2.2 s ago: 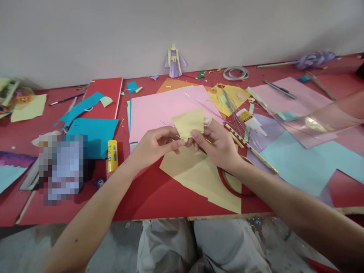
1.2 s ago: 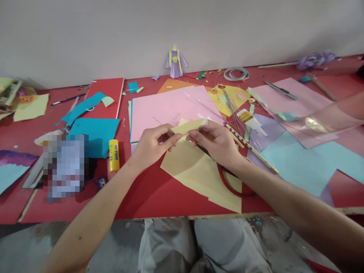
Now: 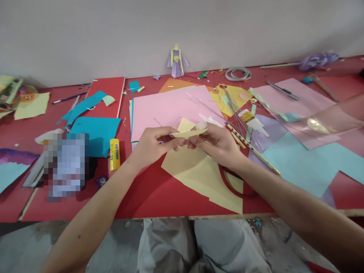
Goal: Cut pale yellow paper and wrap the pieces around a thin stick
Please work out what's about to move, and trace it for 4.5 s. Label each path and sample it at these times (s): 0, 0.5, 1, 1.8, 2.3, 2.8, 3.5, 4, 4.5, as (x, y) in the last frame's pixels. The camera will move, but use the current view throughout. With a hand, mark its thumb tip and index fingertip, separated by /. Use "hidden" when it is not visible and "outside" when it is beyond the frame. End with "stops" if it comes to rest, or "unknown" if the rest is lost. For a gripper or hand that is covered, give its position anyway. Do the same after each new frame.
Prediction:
small pale yellow paper piece: (189, 133) (196, 138) (197, 136) (197, 139) (191, 134) (195, 129) (194, 141) (193, 142) (190, 138)
thin stick: (160, 124) (165, 133) (182, 132) (165, 127) (170, 133) (162, 127) (172, 141) (170, 142) (173, 140)
left hand: (187, 141)/(186, 141) (178, 140)/(185, 139) (178, 141)/(184, 140) (176, 139)/(183, 138) (183, 138)/(180, 140) (180, 139)/(180, 138) (183, 141)/(183, 142) (185, 144)/(182, 147) (189, 143)/(182, 146)

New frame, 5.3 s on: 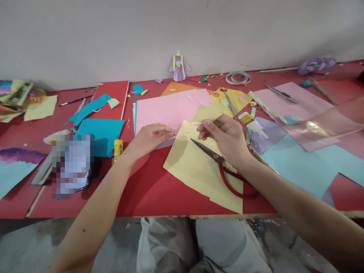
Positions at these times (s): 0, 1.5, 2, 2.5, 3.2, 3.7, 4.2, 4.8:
small pale yellow paper piece: (206, 116) (203, 128) (201, 126) (197, 125) (197, 126) (197, 127) (198, 126) (206, 142)
thin stick: (181, 134) (188, 136) (189, 141) (189, 136) hidden hidden hidden (188, 146)
left hand: (177, 134)/(176, 136) (192, 138)/(194, 135) (196, 146)/(190, 141) (189, 131)/(183, 133) (188, 131)/(183, 135) (191, 132)/(182, 134) (196, 137)/(188, 139) (198, 147)/(197, 152)
right hand: (204, 121)/(204, 125) (200, 129)/(199, 134) (200, 130)/(196, 133) (199, 130)/(196, 136) (193, 136)/(192, 137) (194, 135)/(197, 139) (196, 132)/(192, 143) (206, 146)/(205, 159)

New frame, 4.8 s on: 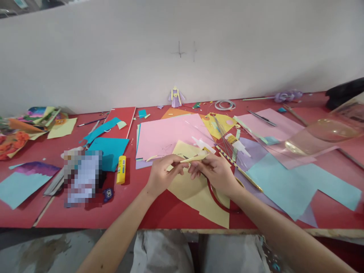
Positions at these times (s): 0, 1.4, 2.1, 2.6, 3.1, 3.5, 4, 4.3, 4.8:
right hand: (191, 162)/(193, 173) (189, 163)/(192, 176) (191, 167)/(199, 174) (190, 168)/(201, 176) (191, 167)/(198, 173) (190, 168)/(199, 174) (190, 164)/(197, 175) stops

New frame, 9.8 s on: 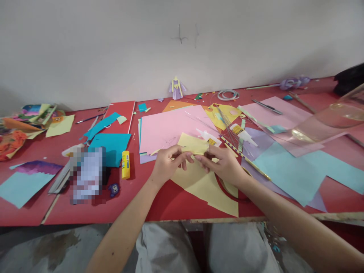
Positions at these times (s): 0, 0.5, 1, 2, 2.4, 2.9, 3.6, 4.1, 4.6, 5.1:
left hand: (194, 153)/(189, 161) (194, 152)/(189, 161) (193, 151)/(188, 162) (192, 153)/(192, 161) (194, 156)/(197, 157) (194, 154)/(195, 159) (194, 153)/(192, 161) stops
right hand: (194, 158)/(205, 165) (196, 155)/(205, 166) (196, 155)/(202, 164) (197, 156)/(205, 165) (197, 153)/(203, 164) (195, 156)/(201, 163) (197, 155)/(203, 162) (197, 154)/(202, 163) (197, 153)/(205, 166) (195, 156)/(194, 158)

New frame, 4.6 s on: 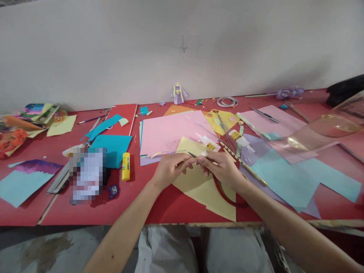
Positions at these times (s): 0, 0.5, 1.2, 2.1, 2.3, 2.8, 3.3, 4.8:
small pale yellow paper piece: (196, 158) (194, 157) (194, 157) (197, 151) (199, 149) (200, 146) (197, 148) (190, 153)
left hand: (195, 160)/(194, 168) (194, 160)/(192, 167) (192, 158)/(191, 168) (166, 153)/(174, 148) (169, 147)/(174, 146) (182, 155)/(183, 153) (181, 155)/(182, 154) (190, 153)/(188, 156)
right hand: (197, 157)/(204, 170) (195, 160)/(194, 162) (196, 158)/(195, 162) (201, 151)/(201, 155) (203, 148)/(204, 155) (205, 145)/(205, 151) (203, 147)/(204, 151) (200, 152)/(197, 159)

